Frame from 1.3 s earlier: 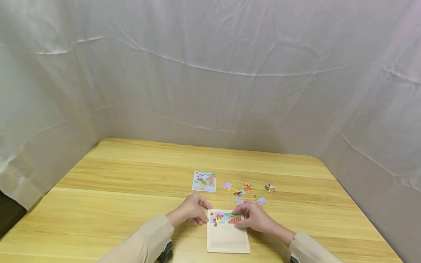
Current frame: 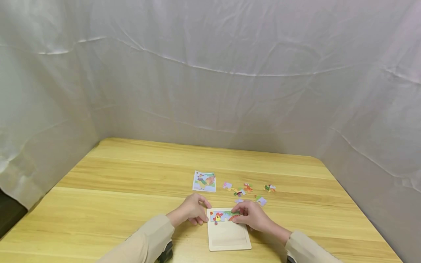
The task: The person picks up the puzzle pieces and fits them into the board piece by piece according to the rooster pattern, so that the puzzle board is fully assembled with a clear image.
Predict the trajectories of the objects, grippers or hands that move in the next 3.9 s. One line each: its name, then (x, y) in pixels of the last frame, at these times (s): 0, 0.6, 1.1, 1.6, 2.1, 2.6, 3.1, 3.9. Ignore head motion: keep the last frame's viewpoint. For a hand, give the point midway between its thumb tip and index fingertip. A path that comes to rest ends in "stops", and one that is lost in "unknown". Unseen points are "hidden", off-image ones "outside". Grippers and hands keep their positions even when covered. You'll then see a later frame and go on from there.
right hand: (233, 217) (234, 216) (239, 205) (244, 191) stops

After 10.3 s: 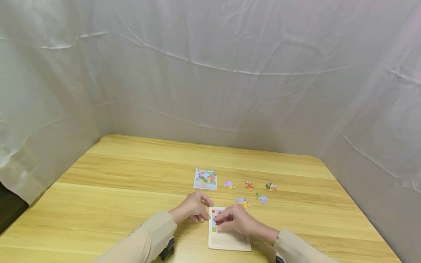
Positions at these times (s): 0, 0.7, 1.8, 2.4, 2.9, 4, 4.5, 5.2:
right hand: (216, 226) (222, 227) (217, 227) (217, 227) (216, 228) (220, 229) (221, 228) (236, 213)

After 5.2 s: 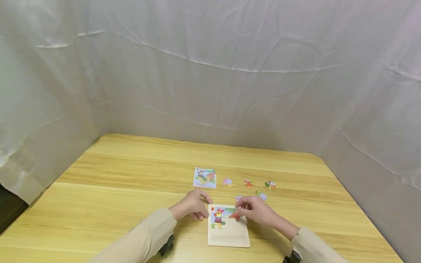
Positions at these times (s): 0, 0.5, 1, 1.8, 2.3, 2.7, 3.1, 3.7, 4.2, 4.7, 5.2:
green rooster body puzzle piece: (270, 184) (270, 184) (270, 184) (270, 184) (270, 184) (271, 184) (267, 184) (253, 189) (240, 208) (228, 222) (227, 223)
right hand: (236, 211) (252, 198) (268, 185) (272, 179) (271, 183) (272, 185) (270, 183) (256, 186) (242, 202) (232, 216) (228, 218)

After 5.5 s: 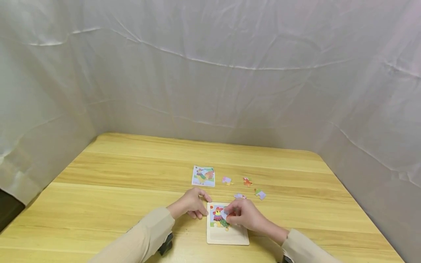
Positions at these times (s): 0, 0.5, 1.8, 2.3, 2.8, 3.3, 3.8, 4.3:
right hand: (226, 217) (226, 220) (224, 224) (224, 223) (233, 206) (250, 187) (255, 179) unknown

